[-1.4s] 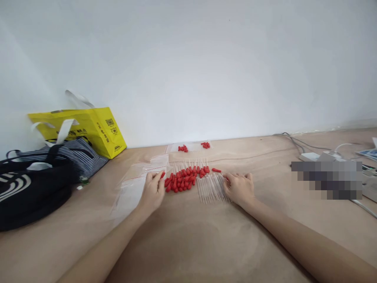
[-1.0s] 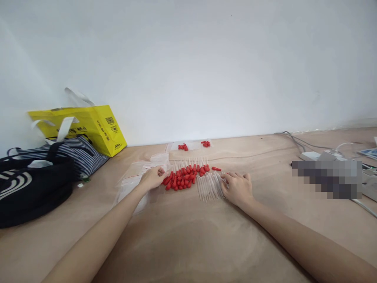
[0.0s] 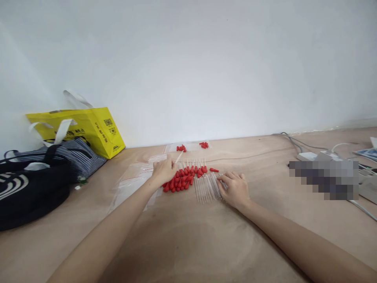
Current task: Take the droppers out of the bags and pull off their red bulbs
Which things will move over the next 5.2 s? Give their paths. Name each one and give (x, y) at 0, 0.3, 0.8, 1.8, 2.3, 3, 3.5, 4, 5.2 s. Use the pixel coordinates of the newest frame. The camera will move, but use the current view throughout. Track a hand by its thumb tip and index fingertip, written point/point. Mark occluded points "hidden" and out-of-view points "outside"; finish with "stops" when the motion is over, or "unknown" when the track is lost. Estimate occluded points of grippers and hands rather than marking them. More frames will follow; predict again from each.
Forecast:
clear dropper tube: (178, 159) (200, 193) (201, 198) (200, 202) (219, 172) (222, 180) hidden hidden hidden
red rubber bulb: hidden (188, 195) (194, 198) (192, 202) (175, 184) (160, 177) hidden hidden hidden
clear dropper tube: hidden hidden hidden hidden hidden hidden hidden (172, 157) (199, 194)
left hand: (176, 166)/(175, 169) (189, 193)/(189, 197) (196, 198)/(198, 195) (192, 201)/(193, 204) (177, 191)/(183, 183) (165, 176)/(163, 177) (174, 172)/(167, 174) (171, 163)/(169, 165) (193, 195)/(196, 194)
right hand: (220, 181)/(218, 181) (210, 193)/(205, 183) (207, 196)/(200, 196) (210, 199)/(203, 200) (224, 178)/(219, 178) (224, 185)/(217, 184) (225, 178)/(222, 177) (227, 176)/(224, 176) (203, 194)/(198, 195)

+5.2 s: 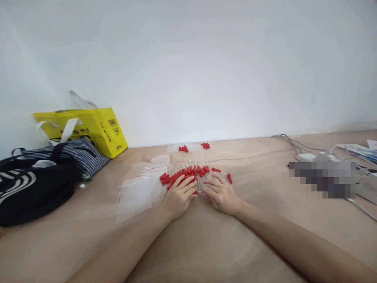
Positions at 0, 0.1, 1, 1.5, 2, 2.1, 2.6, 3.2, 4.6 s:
clear dropper tube: (201, 193) (202, 193) (211, 177) (214, 181) (212, 183) stops
red rubber bulb: (195, 193) (195, 193) (186, 189) (165, 172) (163, 175) (162, 175) (160, 175) hidden hidden
dropper with red bulb: (230, 178) (230, 178) (230, 178) (230, 178) (243, 173) (242, 172) (239, 172) hidden hidden
dropper with red bulb: (216, 170) (216, 170) (216, 170) (216, 170) (216, 170) (216, 170) (216, 170) (215, 169) (240, 172)
left hand: (196, 193)/(198, 192) (196, 195)/(197, 194) (189, 190)/(190, 188) (166, 175)/(166, 168) (165, 176)/(162, 174) (165, 175)/(163, 175) (164, 174)/(163, 175) (179, 183)/(179, 184) (187, 166)/(181, 166)
right hand: (206, 192)/(201, 193) (207, 193)/(202, 195) (218, 182)/(212, 179) (221, 182)/(215, 181) (239, 172)/(243, 173) (239, 172)/(241, 173) (236, 173)/(235, 172) (214, 168)/(218, 170) (236, 174)/(236, 174)

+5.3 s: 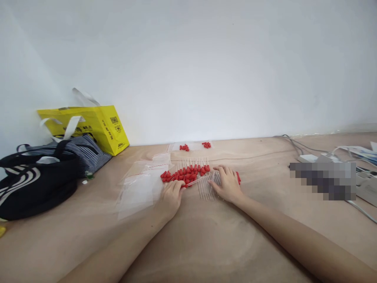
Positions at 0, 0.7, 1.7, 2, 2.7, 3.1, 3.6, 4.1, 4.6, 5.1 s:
clear dropper tube: (197, 181) (204, 188) (204, 193) (205, 190) (220, 175) (219, 182) hidden hidden hidden hidden
red rubber bulb: (183, 186) (195, 188) (197, 193) (192, 189) (164, 170) (168, 173) hidden hidden hidden hidden
clear dropper tube: hidden hidden hidden hidden hidden hidden hidden (175, 158) (198, 177) (203, 191)
red rubber bulb: hidden hidden hidden hidden hidden hidden hidden hidden (185, 181) (195, 192)
left hand: (184, 187)/(185, 186) (194, 190)/(198, 187) (190, 192)/(201, 192) (185, 190)/(194, 192) (164, 173)/(164, 169) (170, 174)/(168, 175) (177, 169)/(173, 170) (176, 163)/(173, 167) (187, 180)/(186, 182) (198, 192)/(199, 190)
right hand: (212, 180)/(215, 169) (207, 188)/(201, 188) (211, 192)/(203, 193) (216, 190)/(207, 191) (223, 182)/(216, 180) (218, 182)/(215, 182) (218, 180)/(217, 179) (219, 180)/(217, 179) (213, 185)/(212, 171) (210, 188)/(205, 190)

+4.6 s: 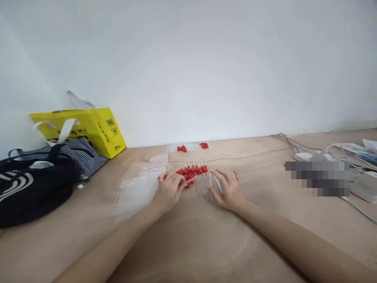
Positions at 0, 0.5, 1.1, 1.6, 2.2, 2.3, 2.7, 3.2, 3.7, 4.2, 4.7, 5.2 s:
clear dropper tube: (195, 178) (200, 192) (202, 195) (202, 195) (207, 182) (213, 175) (221, 180) hidden hidden hidden hidden hidden
red rubber bulb: (182, 183) (192, 194) (196, 194) (196, 195) (190, 194) (184, 189) (162, 177) (157, 177) hidden hidden hidden hidden
clear dropper tube: hidden hidden hidden hidden hidden hidden hidden hidden hidden (177, 154) (198, 187) (200, 192)
left hand: (184, 182)/(183, 184) (196, 193)/(196, 191) (193, 195)/(198, 196) (192, 196)/(194, 201) (186, 195)/(189, 196) (183, 190)/(185, 188) (165, 179)/(159, 180) (163, 175)/(162, 179) (178, 169)/(173, 169) (177, 160)/(176, 164) (193, 191)/(193, 192) (194, 194)/(199, 189)
right hand: (210, 186)/(209, 172) (207, 190)/(202, 191) (208, 192)/(202, 194) (210, 192)/(203, 194) (214, 183)/(211, 184) (217, 179)/(214, 179) (224, 179)/(219, 182) (222, 179)/(217, 178) (223, 176)/(220, 175) (224, 175)/(221, 173) (203, 195)/(198, 188) (204, 192)/(199, 190)

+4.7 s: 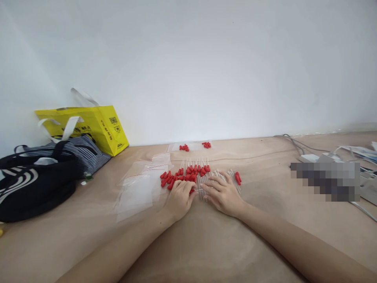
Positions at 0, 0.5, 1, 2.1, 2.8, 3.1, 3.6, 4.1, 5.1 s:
clear dropper tube: (200, 187) (203, 192) (204, 196) (220, 176) hidden hidden hidden hidden hidden
red rubber bulb: (193, 189) (197, 193) (198, 196) (165, 178) hidden hidden hidden hidden hidden
clear dropper tube: hidden hidden hidden hidden hidden (181, 162) (203, 191) (203, 196) (202, 196)
left hand: (196, 191)/(196, 192) (196, 193)/(202, 189) (196, 197)/(202, 195) (169, 178)/(167, 175) (182, 170)/(176, 170) (180, 164)/(176, 164) (192, 193)/(191, 195) (198, 197)/(202, 191) (188, 195)/(195, 199)
right hand: (206, 195)/(201, 187) (207, 192)/(201, 190) (209, 194)/(203, 196) (224, 182)/(216, 180) (223, 179)/(220, 177) (224, 178)/(220, 176) (210, 194)/(204, 182) (207, 193)/(202, 194) (210, 193)/(206, 196)

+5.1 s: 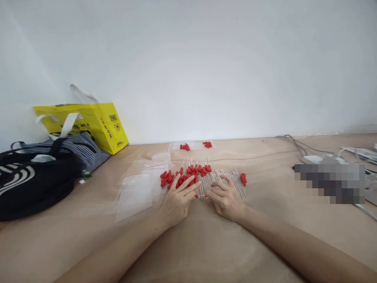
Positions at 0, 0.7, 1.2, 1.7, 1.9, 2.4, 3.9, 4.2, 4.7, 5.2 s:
clear dropper tube: (203, 197) (220, 177) (217, 183) hidden hidden hidden hidden hidden hidden hidden
red rubber bulb: (196, 197) (170, 171) (170, 166) hidden hidden hidden hidden hidden hidden hidden
clear dropper tube: hidden hidden hidden (181, 155) (182, 155) (202, 174) (204, 197) (203, 197) (212, 175) (211, 181)
red rubber bulb: hidden hidden hidden hidden (177, 166) (191, 187) (197, 197) (196, 197) (184, 181) (176, 171)
left hand: (189, 195)/(196, 199) (171, 175)/(173, 169) (178, 167)/(174, 171) (180, 163)/(176, 164) (178, 168)/(175, 171) (191, 191)/(190, 192) (196, 196)/(198, 198) (191, 195)/(196, 198) (185, 189)/(190, 181) (179, 174)/(177, 172)
right hand: (212, 194)/(207, 196) (224, 183)/(214, 178) (217, 183)/(215, 183) (217, 201)/(213, 178) (224, 216)/(212, 180) (217, 198)/(214, 176) (208, 197)/(205, 199) (211, 196)/(206, 198) (218, 184)/(210, 178) (213, 185)/(208, 184)

